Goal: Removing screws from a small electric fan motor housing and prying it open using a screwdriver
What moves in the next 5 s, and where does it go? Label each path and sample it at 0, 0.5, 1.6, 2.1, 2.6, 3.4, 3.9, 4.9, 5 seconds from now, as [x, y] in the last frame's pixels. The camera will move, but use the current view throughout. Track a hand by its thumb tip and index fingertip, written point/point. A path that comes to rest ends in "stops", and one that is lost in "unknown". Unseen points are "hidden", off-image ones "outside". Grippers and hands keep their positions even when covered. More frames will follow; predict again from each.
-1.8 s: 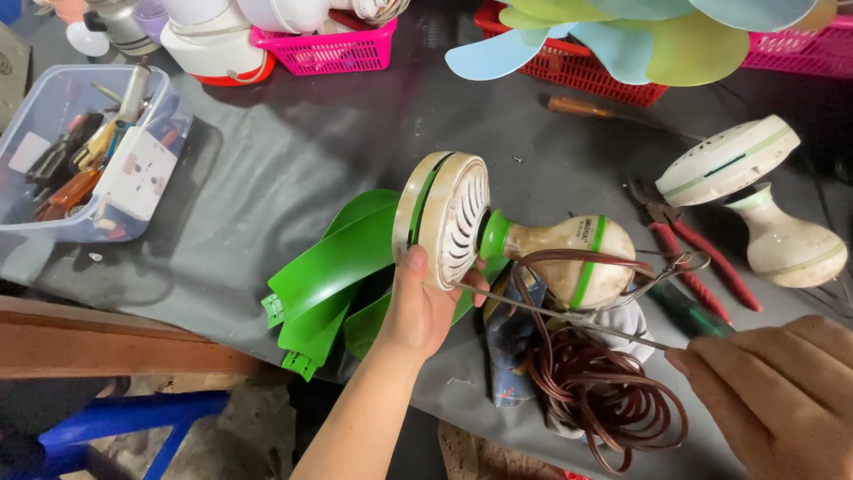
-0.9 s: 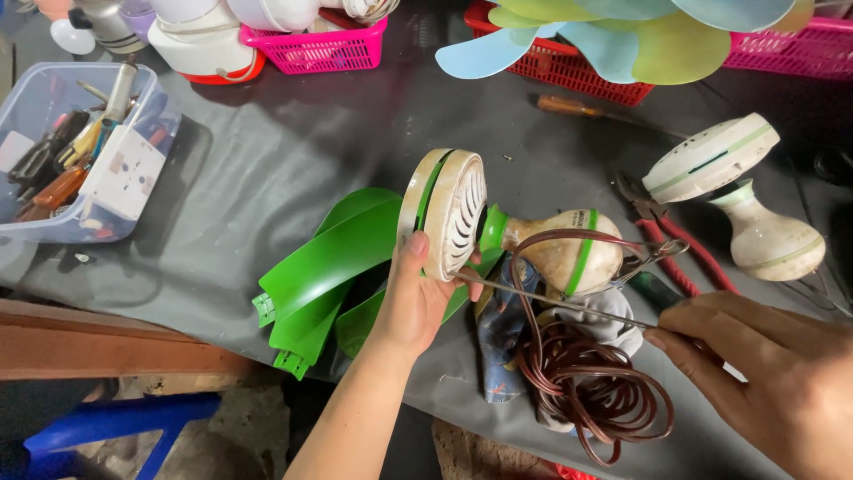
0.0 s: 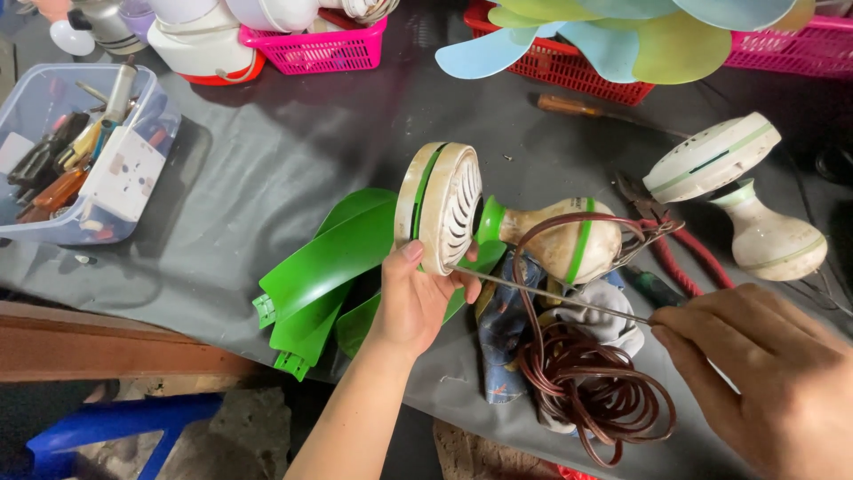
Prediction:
cream and green fan motor with brown cord: [490, 221] [494, 223] [494, 223] [496, 222] [498, 219] [578, 265] [588, 273] [597, 276] [600, 276]
long screwdriver: [608, 311] [614, 318] [615, 312] [617, 303] [624, 293] [810, 165] [766, 168] [795, 170] [800, 174]
left hand: [421, 246]/[455, 202] [429, 245]/[463, 208] [429, 242]/[459, 203] [434, 244]/[457, 201] [437, 240]/[459, 201] [553, 341]/[512, 206] [545, 345]/[514, 227] [549, 359]/[522, 228] [545, 359]/[520, 227]
right hand: [657, 327]/[656, 313] [655, 335]/[671, 335] [657, 330]/[673, 319] [665, 312]/[676, 308] [672, 290]/[686, 304] [676, 276]/[674, 223] [692, 255]/[675, 245] [708, 260]/[693, 224] [712, 260]/[690, 228]

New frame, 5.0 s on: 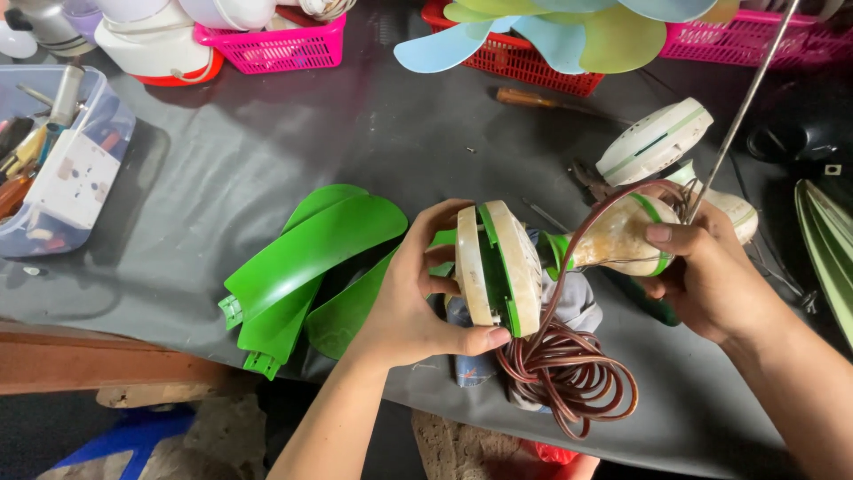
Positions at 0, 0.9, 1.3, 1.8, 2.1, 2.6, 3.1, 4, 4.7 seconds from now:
cream and green fan motor with brown cord: [552, 255] [559, 249] [544, 253] [551, 256] [524, 224] [571, 247] [581, 247] [579, 250] [591, 254]
long screwdriver: [722, 152] [739, 148] [736, 149] [739, 159] [655, 178] [664, 207] [703, 199] [667, 204] [655, 203]
left hand: [499, 332]/[474, 211] [521, 345]/[477, 203] [509, 325]/[476, 197] [516, 344]/[478, 205] [540, 315]/[443, 202] [579, 331]/[499, 232] [530, 308]/[507, 217] [537, 310]/[516, 224] [549, 308]/[527, 228]
right hand: [653, 236]/[634, 208] [659, 242]/[647, 203] [632, 256]/[635, 204] [638, 257]/[633, 202] [618, 254]/[578, 223] [555, 330]/[547, 219] [553, 332]/[541, 220] [557, 303]/[547, 235] [653, 280]/[553, 248]

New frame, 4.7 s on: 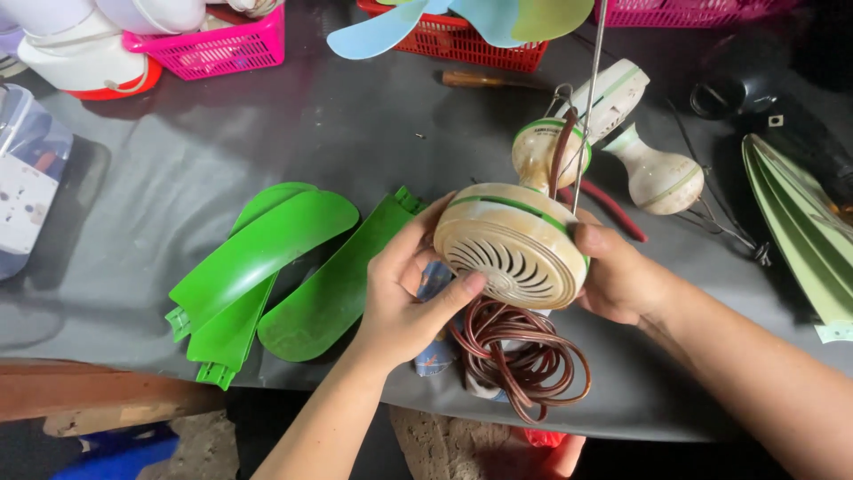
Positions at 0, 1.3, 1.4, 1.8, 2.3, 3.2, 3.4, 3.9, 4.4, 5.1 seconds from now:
cream and green fan motor with brown cord: [522, 220] [455, 240] [468, 237] [435, 292] [425, 304] [490, 218] [493, 224] [488, 268] [450, 284] [488, 238]
long screwdriver: [581, 160] [552, 145] [560, 147] [502, 175] [506, 188] [560, 144] [550, 149] [512, 153] [563, 167] [604, 131]
left hand: [481, 279]/[457, 200] [485, 337]/[317, 300] [443, 316]/[316, 230] [506, 394]/[407, 203] [497, 391]/[428, 275] [463, 271]/[394, 217] [472, 296]/[353, 239] [513, 377]/[453, 240] [411, 255]/[383, 215] [483, 289]/[407, 211]
right hand: [580, 238]/[494, 221] [542, 257]/[512, 189] [565, 248]/[513, 207] [525, 288]/[471, 222] [522, 306]/[461, 228] [600, 202]/[523, 230] [605, 202]/[526, 236] [548, 213]/[534, 279] [538, 276]/[510, 214] [518, 296]/[530, 233]

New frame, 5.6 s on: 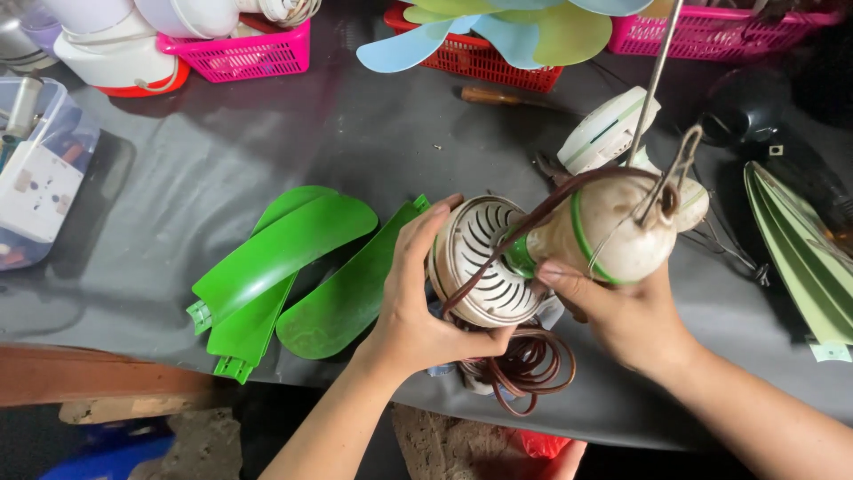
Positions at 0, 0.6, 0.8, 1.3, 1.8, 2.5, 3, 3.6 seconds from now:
cream and green fan motor with brown cord: [530, 253] [512, 229] [524, 233] [526, 235] [522, 242] [473, 229] [498, 276] [533, 242]
long screwdriver: [636, 144] [567, 215] [524, 160] [568, 234] [557, 113] [555, 215] [489, 186] [540, 159]
left hand: [509, 312]/[444, 213] [483, 319]/[436, 210] [491, 318]/[451, 206] [497, 335]/[427, 191] [512, 356]/[461, 203] [383, 257]/[441, 226] [428, 229]/[481, 229] [412, 248]/[435, 195]
right hand: [546, 276]/[551, 260] [517, 312]/[524, 192] [499, 323]/[510, 226] [498, 328]/[513, 226] [496, 332]/[519, 221] [516, 323]/[515, 217] [491, 358]/[495, 245] [510, 316]/[535, 237]

